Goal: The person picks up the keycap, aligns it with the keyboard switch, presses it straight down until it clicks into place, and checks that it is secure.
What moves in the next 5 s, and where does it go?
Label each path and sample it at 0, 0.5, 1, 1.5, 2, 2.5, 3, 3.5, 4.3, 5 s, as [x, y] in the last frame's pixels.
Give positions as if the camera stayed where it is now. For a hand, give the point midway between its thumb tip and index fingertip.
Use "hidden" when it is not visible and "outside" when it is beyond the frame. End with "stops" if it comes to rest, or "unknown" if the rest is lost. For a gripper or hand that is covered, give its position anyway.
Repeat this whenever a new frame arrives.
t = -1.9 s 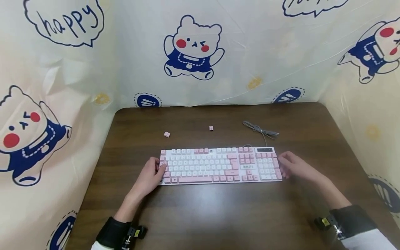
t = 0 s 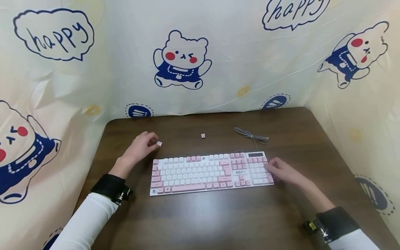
wider pink keycap: [159, 144] [160, 144] [157, 146] [157, 152] [155, 170] [154, 187] [153, 191] stops
left hand: [152, 143] [155, 144] [152, 147] [152, 153] [149, 173] [148, 189] [146, 194] [148, 195] [144, 190] [146, 191]

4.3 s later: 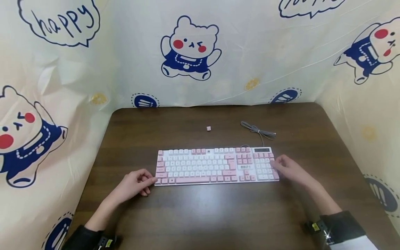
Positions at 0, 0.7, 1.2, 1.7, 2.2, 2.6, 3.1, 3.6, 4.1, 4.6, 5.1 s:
right hand: [268, 164] [267, 165] [268, 164] [268, 164] [268, 165] [268, 165] [268, 165] [268, 165] [268, 164] [267, 162] [240, 144]

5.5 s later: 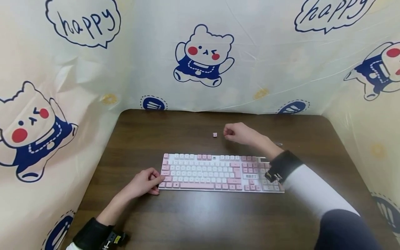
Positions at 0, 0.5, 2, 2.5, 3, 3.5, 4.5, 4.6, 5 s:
small square pink keycap: [215, 135] [214, 135] [222, 147] [218, 153] [218, 154] [216, 156] stops
right hand: [220, 137] [208, 134] [214, 147] [211, 155] [210, 155] [209, 158] stops

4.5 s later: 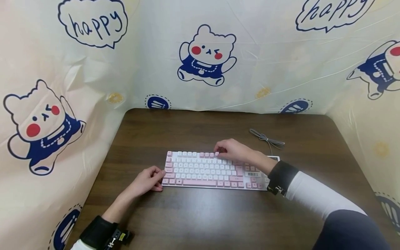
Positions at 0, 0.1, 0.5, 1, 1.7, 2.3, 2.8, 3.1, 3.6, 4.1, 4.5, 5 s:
right hand: [210, 156] [210, 156] [210, 156] [209, 157] [209, 155] [209, 154] [210, 155] [210, 154] [210, 154] [212, 155] [212, 155] [225, 153]

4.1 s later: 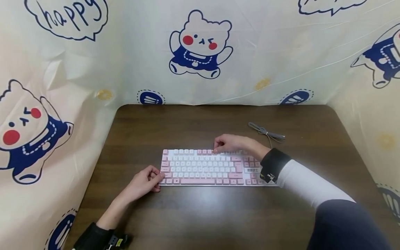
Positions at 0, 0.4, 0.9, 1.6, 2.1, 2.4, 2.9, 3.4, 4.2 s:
right hand: [209, 152] [209, 152] [223, 150] [253, 149] [272, 156] [273, 161] [273, 164] stops

